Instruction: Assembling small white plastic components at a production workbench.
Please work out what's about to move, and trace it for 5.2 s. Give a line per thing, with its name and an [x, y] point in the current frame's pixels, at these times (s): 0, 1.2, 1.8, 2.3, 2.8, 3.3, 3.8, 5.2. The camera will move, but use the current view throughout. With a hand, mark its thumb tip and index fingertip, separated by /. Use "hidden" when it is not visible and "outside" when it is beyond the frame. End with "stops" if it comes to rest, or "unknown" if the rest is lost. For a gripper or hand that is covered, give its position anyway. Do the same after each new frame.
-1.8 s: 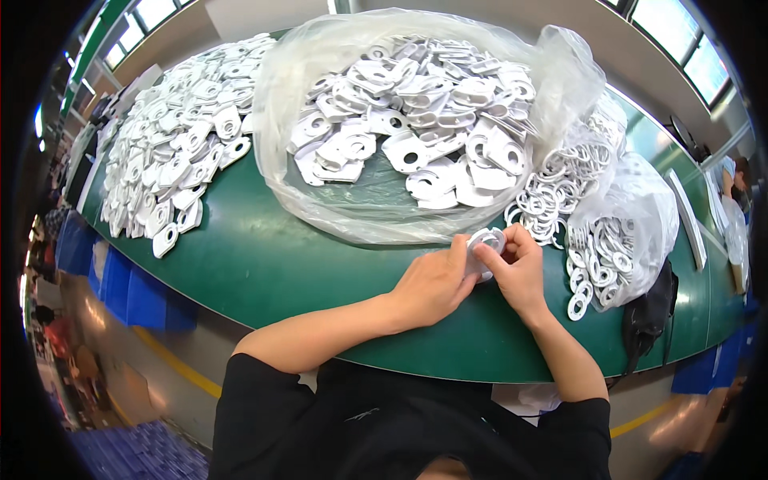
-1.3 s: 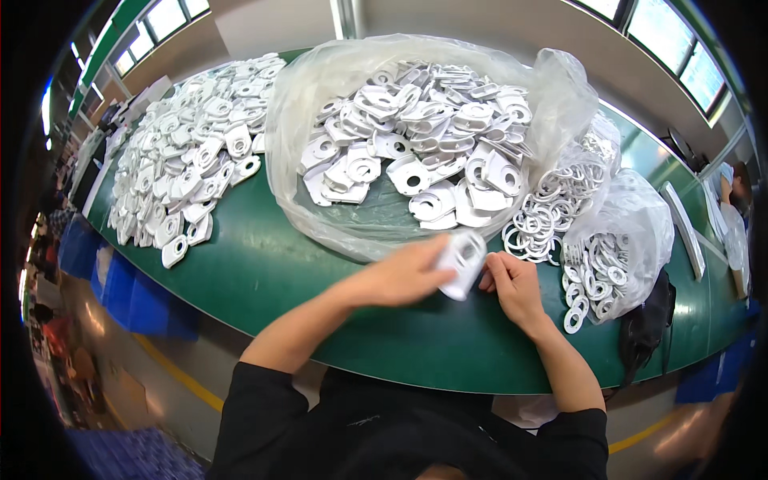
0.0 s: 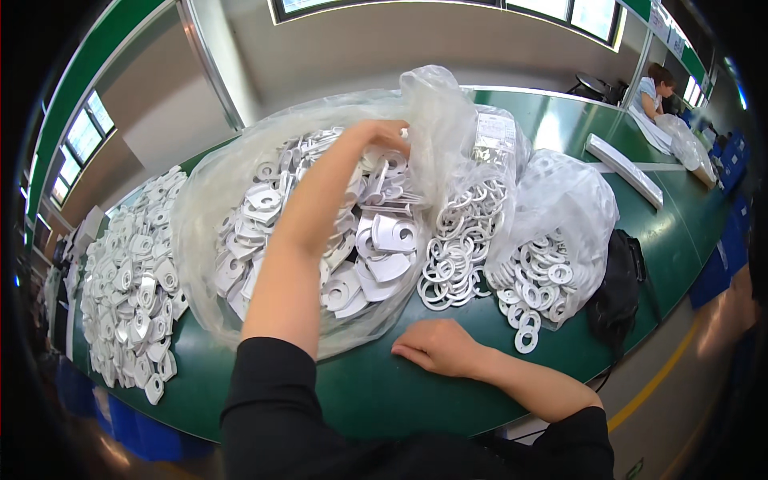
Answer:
white plastic plate with round hole: hidden hidden hidden hidden hidden hidden [304, 277] [397, 359]
left hand: [412, 155]/[411, 134] [389, 218]/[392, 198] [354, 169]/[353, 164] [415, 143]/[413, 140] [380, 163]/[396, 140] [330, 217]/[342, 201] [306, 257]/[315, 238] [390, 341]/[413, 332]
right hand: [398, 352]/[402, 349] [400, 349]/[404, 344] [398, 346]/[400, 341] [396, 354]/[399, 352] [400, 353]/[401, 349] [400, 346]/[401, 341] [409, 339]/[406, 332] [418, 328]/[409, 319]

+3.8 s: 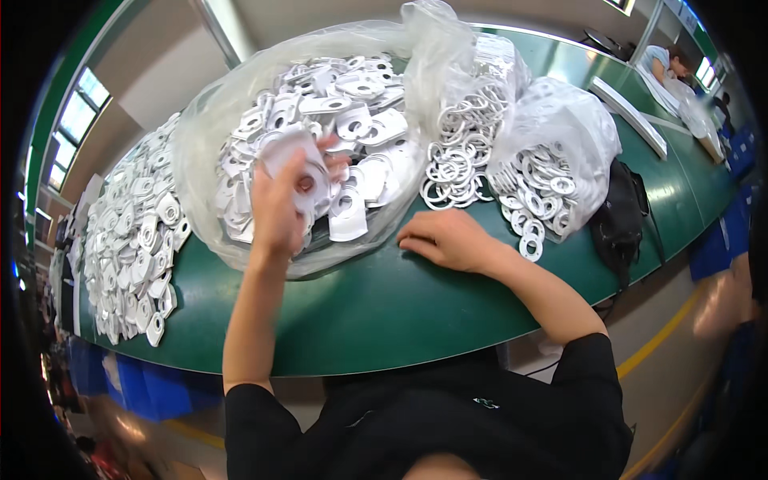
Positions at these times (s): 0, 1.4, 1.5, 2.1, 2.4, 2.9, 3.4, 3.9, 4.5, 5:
white plastic plate with round hole: [300, 174] [396, 264] [397, 264] [387, 247] [360, 234] [382, 240] [398, 249] [404, 265] [404, 237] [417, 250]
small white plastic ring insert: hidden [396, 246] [396, 246] [386, 233] [354, 222] [380, 226] [396, 233] hidden hidden hidden
thin white plastic ring: hidden hidden hidden hidden [397, 215] [412, 226] [397, 233] [408, 251] [395, 222] [410, 245]
left hand: [302, 152]/[311, 136] [388, 242]/[413, 237] [392, 246]/[411, 237] [400, 248]/[399, 228] [383, 237]/[370, 219] [398, 254]/[388, 221] [397, 259]/[402, 222] [409, 263]/[409, 238] [382, 234]/[392, 240] [396, 240]/[402, 252]
right hand: [409, 245]/[406, 239] [418, 230]/[408, 222] [419, 227]/[410, 219] [464, 163]/[461, 146] [416, 221]/[410, 215] [420, 212]/[418, 213] [410, 220]/[413, 223] [411, 227]/[408, 227] [412, 213]/[406, 217] [418, 227]/[412, 230]

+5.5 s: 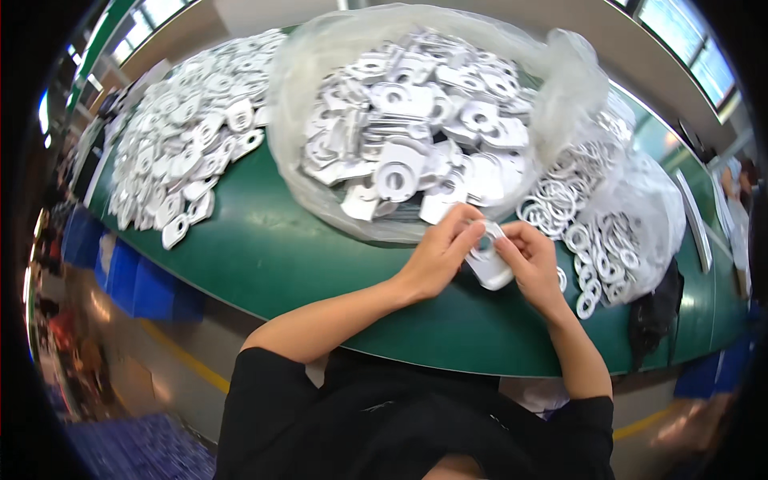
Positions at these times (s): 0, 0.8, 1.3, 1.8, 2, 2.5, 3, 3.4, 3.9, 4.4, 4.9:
white plastic plate with round hole: [490, 258] [494, 245] [492, 245] [496, 251] [494, 249] [208, 27] hidden hidden hidden hidden hidden
white plastic plate with round hole: [398, 170] [398, 170] [398, 170] [398, 170] [398, 170] [398, 170] [398, 170] [433, 201] [479, 264] [470, 246] [473, 247]
thin white plastic ring: [485, 241] [500, 231] [499, 231] [503, 238] [502, 236] [201, 28] hidden hidden hidden hidden hidden
small white plastic ring insert: [558, 280] [558, 280] [558, 280] [558, 280] [558, 280] [558, 280] [550, 269] [523, 244] [483, 249] [486, 230] [487, 229]
left hand: [484, 235]/[475, 231] [485, 256]/[486, 228] [482, 258]/[486, 221] [483, 261]/[489, 225] [482, 254]/[491, 224] [210, 34]/[218, 40] [382, 153]/[353, 145] [450, 192]/[439, 188] [478, 246]/[482, 243] [478, 239]/[482, 233] [480, 258]/[484, 229]
right hand: [500, 239]/[495, 237] [509, 241]/[501, 223] [503, 240]/[500, 225] [502, 247]/[507, 231] [513, 231]/[506, 231] [556, 277]/[556, 256] [556, 269]/[558, 258] [525, 248]/[529, 232] [508, 232]/[511, 219] [527, 229]/[538, 223] [512, 239]/[524, 233]

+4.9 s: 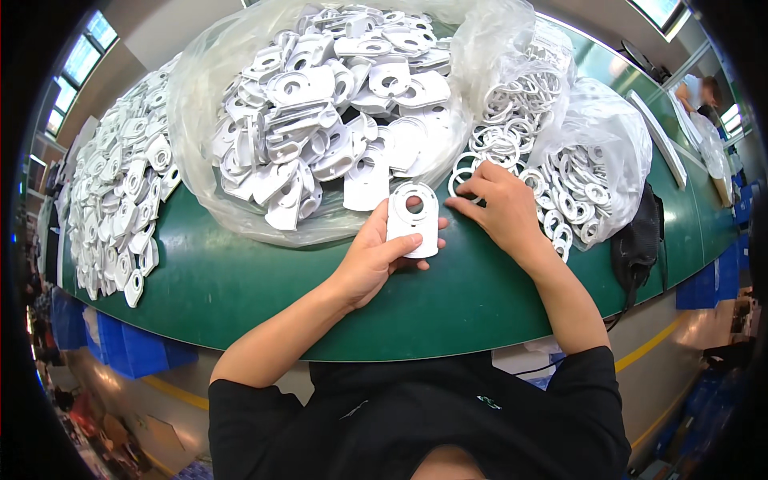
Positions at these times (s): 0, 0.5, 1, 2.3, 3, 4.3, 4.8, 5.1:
white plastic plate with round hole: [413, 222] [417, 224] [418, 230] [438, 228] [433, 247] [406, 235] hidden hidden
thin white plastic ring: [467, 186] [422, 206] [421, 213] [429, 217] [425, 243] [407, 219] hidden hidden
left hand: [420, 233]/[421, 200] [418, 238]/[423, 201] [418, 228]/[424, 207] [415, 224]/[428, 215] [413, 224]/[404, 238] [409, 234]/[402, 194] [250, 119]/[234, 97] [301, 129]/[294, 107]
right hand: [457, 201]/[469, 192] [448, 223]/[441, 213] [453, 236]/[435, 226] [446, 198]/[438, 200] [433, 223]/[429, 220] [442, 213]/[445, 218] [518, 173]/[529, 167] [524, 192]/[531, 173]

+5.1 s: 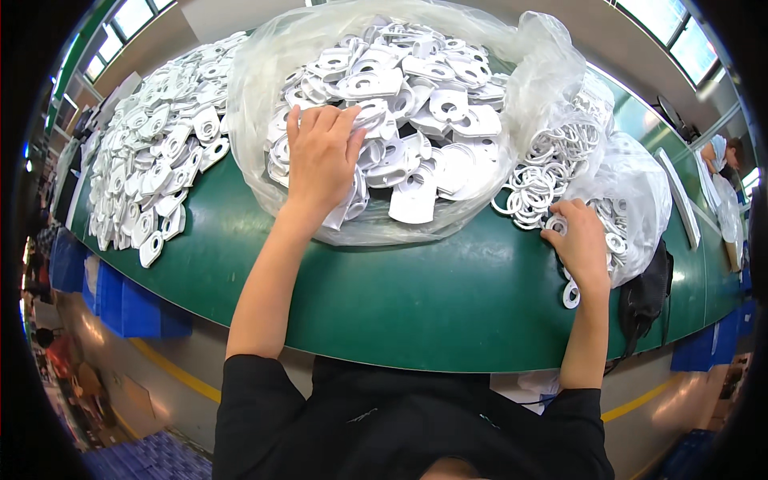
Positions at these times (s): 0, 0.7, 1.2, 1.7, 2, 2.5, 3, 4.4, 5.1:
white plastic plate with round hole: hidden [459, 244] [457, 250] [459, 242] [455, 240] [455, 244] [467, 267] [465, 268] [468, 242]
small white plastic ring insert: [556, 226] [481, 229] [464, 235] [465, 226] [462, 223] hidden hidden hidden hidden
thin white plastic ring: hidden hidden hidden [529, 195] [459, 223] [461, 228] [476, 256] [457, 262] [472, 225]
left hand: [362, 133]/[359, 111] [447, 225]/[451, 227] [454, 236]/[459, 236] [458, 244]/[466, 222] [450, 252]/[462, 217] [455, 239]/[464, 224] [469, 262]/[467, 251] [453, 243]/[437, 251] [461, 262]/[459, 229]
right hand: [551, 231]/[561, 215] [478, 251]/[493, 219] [503, 214]/[507, 194] [528, 200]/[530, 191] [487, 245]/[477, 233] [484, 253]/[471, 243] [483, 241]/[479, 235] [467, 246]/[464, 240] [482, 235]/[477, 221]

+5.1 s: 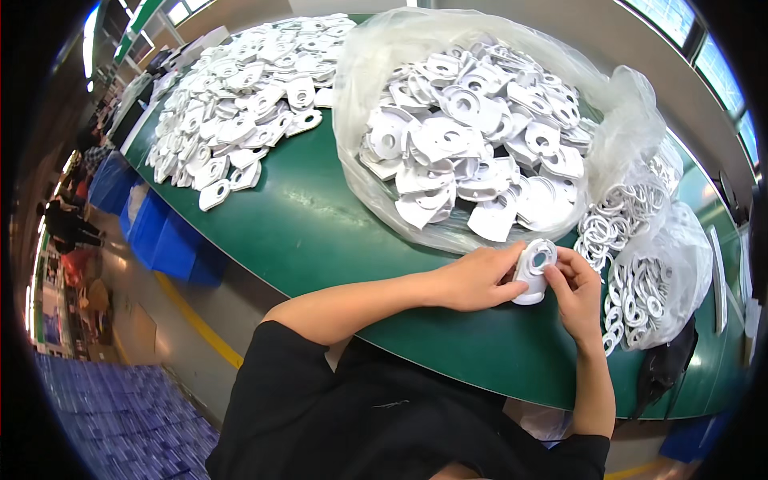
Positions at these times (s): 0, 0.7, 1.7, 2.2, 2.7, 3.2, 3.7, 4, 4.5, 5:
white plastic plate with round hole: hidden hidden [448, 125] [512, 261] [516, 281] [516, 281] [518, 272] [504, 251] [526, 283] [525, 294]
small white plastic ring insert: hidden hidden [615, 308] [583, 241] [521, 269] [523, 269] [524, 257] [507, 238] [536, 271] [536, 282]
thin white plastic ring: hidden hidden hidden hidden hidden [620, 235] [564, 263] [537, 270] [542, 274] [540, 284]
left hand: [522, 289]/[527, 258] [248, 23]/[244, 37] [432, 139]/[451, 93] [514, 212]/[535, 237] [526, 264]/[535, 270] [524, 261]/[532, 269] [528, 255]/[533, 259] [528, 271]/[521, 242] [522, 297]/[539, 261] [531, 293]/[542, 273]
right hand: [546, 269]/[545, 255] [555, 261]/[548, 256] [606, 322]/[619, 300] [568, 264]/[588, 232] [560, 274]/[570, 241] [614, 243]/[617, 233] [580, 257]/[577, 249] [566, 261]/[556, 244] [552, 265]/[555, 257] [544, 273]/[548, 263]

